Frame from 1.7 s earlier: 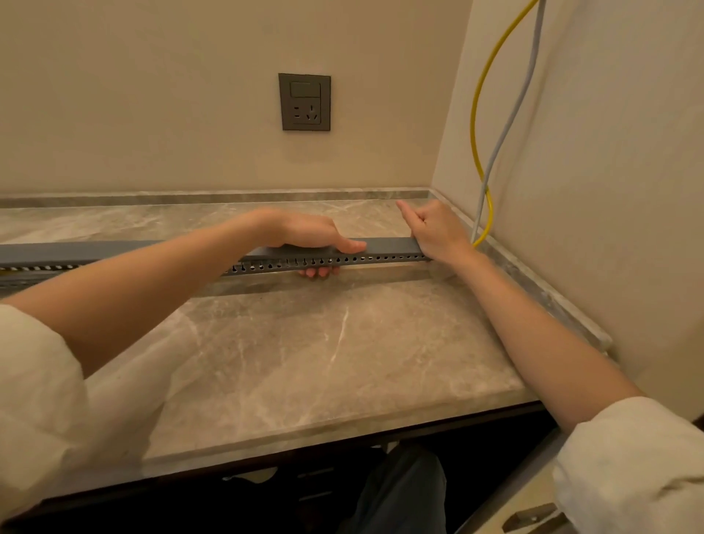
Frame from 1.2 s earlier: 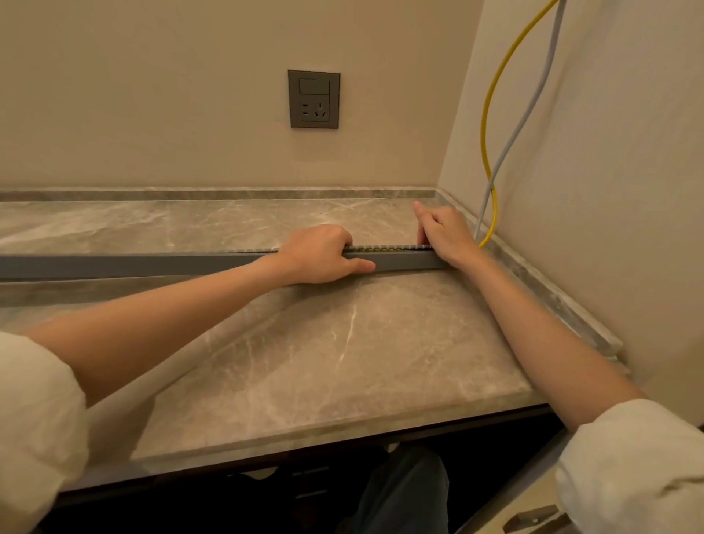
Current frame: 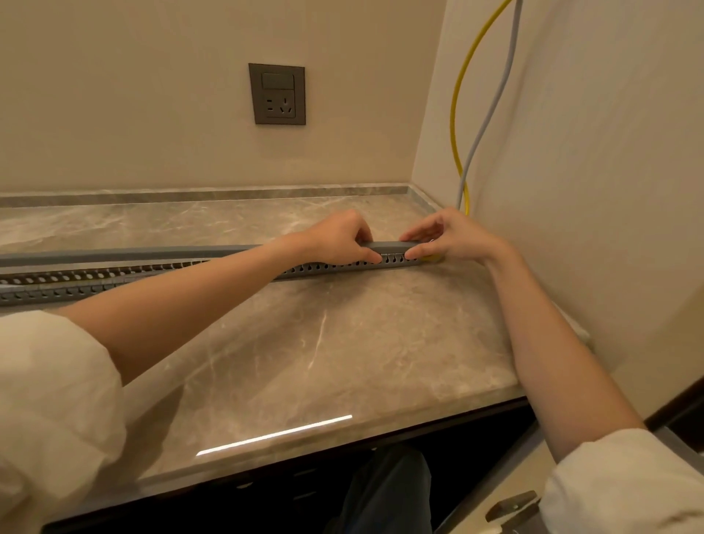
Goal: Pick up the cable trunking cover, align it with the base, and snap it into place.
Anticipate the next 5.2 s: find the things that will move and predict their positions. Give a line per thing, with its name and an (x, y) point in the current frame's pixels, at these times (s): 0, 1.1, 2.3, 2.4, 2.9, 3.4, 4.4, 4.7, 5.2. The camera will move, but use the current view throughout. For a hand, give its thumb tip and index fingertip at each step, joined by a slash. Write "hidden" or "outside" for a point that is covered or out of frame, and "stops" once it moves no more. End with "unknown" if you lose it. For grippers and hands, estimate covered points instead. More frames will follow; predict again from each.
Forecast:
long grey slotted cable trunking with cover: (198, 257) (208, 263) (209, 262) (210, 261) (199, 262) (194, 258) (97, 259) (109, 265) (53, 259)
left hand: (381, 256)/(370, 253) (380, 251)/(362, 249) (359, 260)/(361, 243) (360, 260)/(361, 245) (357, 258)/(354, 246) (334, 253)/(338, 237) (278, 227)/(232, 257) (242, 240)/(251, 215) (224, 258)/(184, 260)
right hand: (407, 260)/(398, 240) (407, 262)/(396, 243) (385, 234)/(401, 261) (382, 225)/(399, 256) (371, 231)/(382, 252) (372, 231)/(377, 252) (380, 222)/(387, 242) (365, 224)/(376, 252) (305, 231)/(312, 250)

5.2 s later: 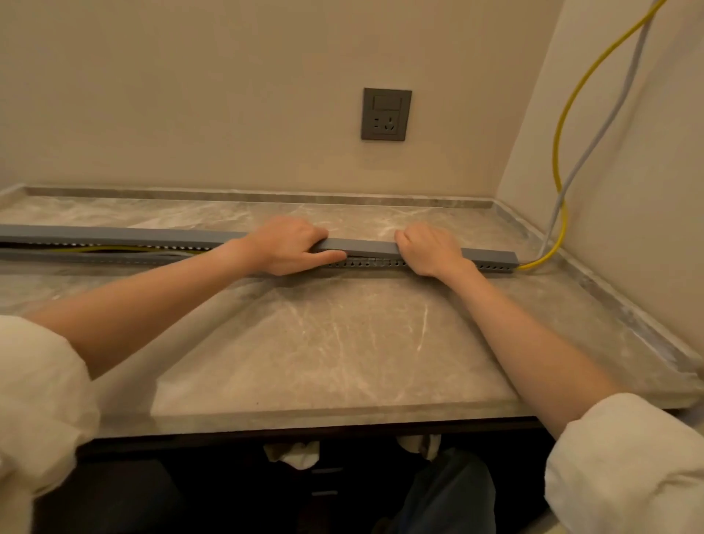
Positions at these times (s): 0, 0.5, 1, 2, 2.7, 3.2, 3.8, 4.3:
long grey slotted cable trunking with cover: (220, 240) (194, 247) (207, 245) (231, 244) (218, 245) (189, 250) (177, 250) (152, 249)
left hand: (343, 252)/(308, 251) (304, 255)/(288, 246) (318, 250)/(293, 244) (252, 254)/(218, 243) (187, 252)/(188, 234) (181, 262)/(179, 246) (70, 254)/(76, 235) (71, 254)/(77, 232)
right hand: (405, 235)/(411, 252) (405, 237)/(418, 254) (334, 234)/(341, 251) (339, 231)/(344, 246) (270, 226)/(287, 245) (191, 261)/(214, 249) (189, 250)/(210, 250) (141, 251)/(167, 246)

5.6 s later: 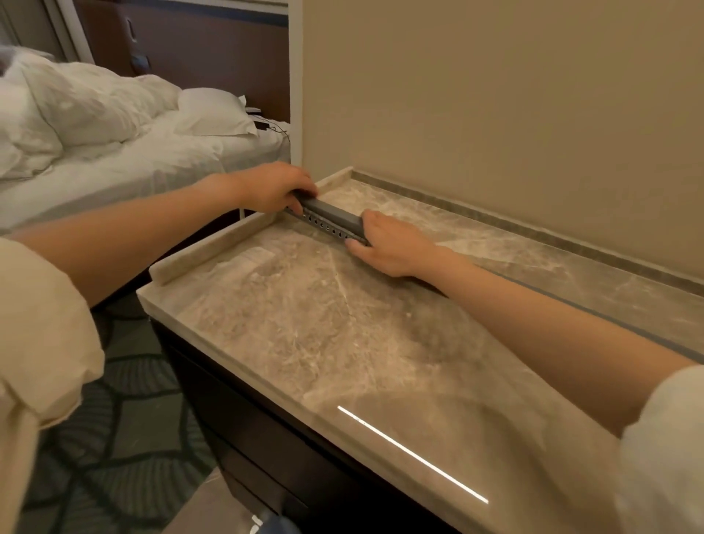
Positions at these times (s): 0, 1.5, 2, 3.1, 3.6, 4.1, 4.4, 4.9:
long grey slotted cable trunking with cover: (347, 224) (286, 198) (278, 195) (265, 191) (265, 190) (262, 190) (356, 230) (341, 243)
left hand: (299, 208)/(312, 197) (265, 195)/(281, 185) (259, 199)/(275, 188) (245, 196)/(240, 180) (245, 193)/(233, 183) (244, 198)/(241, 190) (247, 206)/(248, 205) (247, 207)/(242, 197)
right hand: (347, 238)/(366, 231) (289, 213)/(306, 199) (294, 214)/(297, 204) (276, 208)/(277, 201) (278, 209)/(279, 203) (281, 209)/(281, 196) (286, 207)/(278, 191) (255, 195)/(263, 225)

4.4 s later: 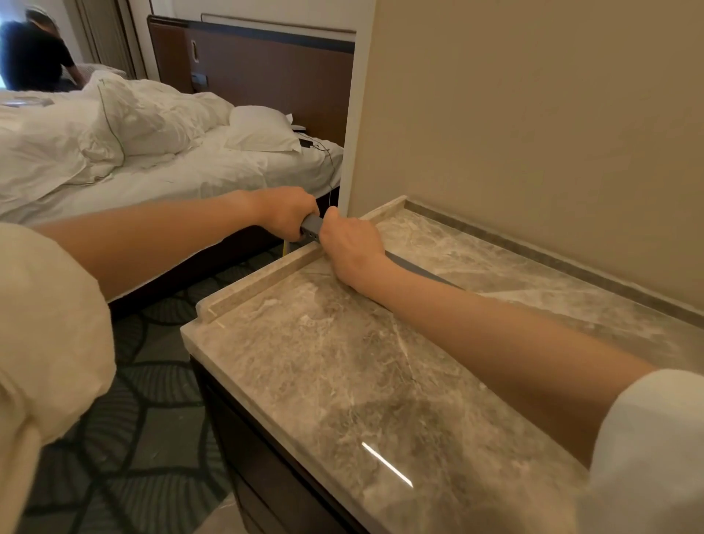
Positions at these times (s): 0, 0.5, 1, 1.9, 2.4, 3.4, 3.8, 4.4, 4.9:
long grey slotted cable trunking with cover: (412, 269) (396, 283) (391, 285) (397, 300) (314, 238) (448, 308) (455, 321) (463, 319) (463, 317)
left hand: (297, 234)/(299, 233) (297, 235)/(293, 225) (306, 234)/(300, 236) (296, 245)/(296, 239) (300, 243)/(313, 230) (278, 241)/(298, 231) (279, 240)/(297, 231) (318, 193)/(298, 223) (305, 190)/(298, 213)
right hand: (340, 239)/(333, 223) (310, 226)/(316, 259) (314, 236)/(313, 257) (304, 250)/(329, 259) (305, 243)/(332, 253) (308, 225)/(322, 245) (319, 219)/(319, 224) (330, 210)/(326, 214) (335, 209)/(328, 220)

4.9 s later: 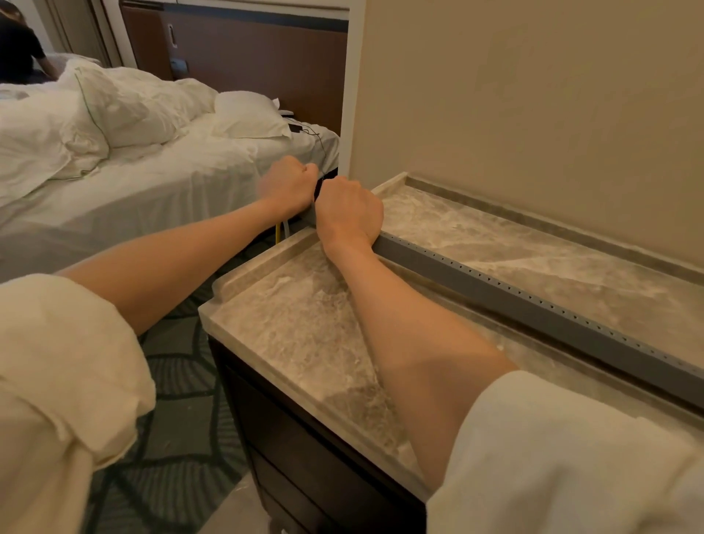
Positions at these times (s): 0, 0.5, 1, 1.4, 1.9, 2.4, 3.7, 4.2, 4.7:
long grey slotted cable trunking with cover: (473, 286) (482, 287) (505, 290) (498, 290) (499, 283) (501, 273) (497, 283) (343, 222) (336, 224)
left hand: (309, 168)/(304, 191) (310, 163)/(309, 200) (324, 184)/(318, 207) (320, 231)/(325, 214) (322, 219)/(318, 218) (333, 212)/(337, 208) (344, 219)/(343, 209) (319, 224)/(323, 210) (295, 218)/(286, 210)
right hand: (341, 184)/(334, 198) (331, 197)/(333, 204) (387, 251)/(391, 231) (368, 238)/(376, 229) (360, 239)/(380, 228) (374, 236)/(387, 226) (373, 232)/(370, 229) (366, 241)/(367, 235) (365, 245)/(366, 240)

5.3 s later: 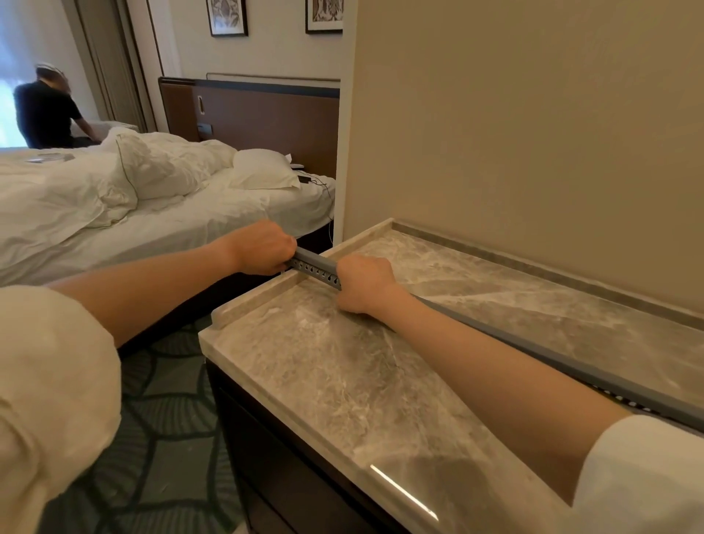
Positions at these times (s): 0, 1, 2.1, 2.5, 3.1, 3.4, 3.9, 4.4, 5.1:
long grey slotted cable trunking with cover: (468, 322) (449, 326) (483, 338) (625, 402) (679, 410) (680, 400) (690, 371) (679, 333) (689, 296)
left hand: (286, 260)/(276, 252) (286, 258)/(270, 250) (421, 301)/(426, 311) (591, 403)/(551, 376) (639, 416)/(602, 378) (641, 400)/(609, 364) (636, 362)/(610, 331) (599, 317)/(604, 295) (564, 262)/(570, 257)
right hand: (340, 288)/(343, 279) (314, 268)/(315, 264) (492, 367)/(518, 346) (673, 450)/outside outside outside outside outside outside

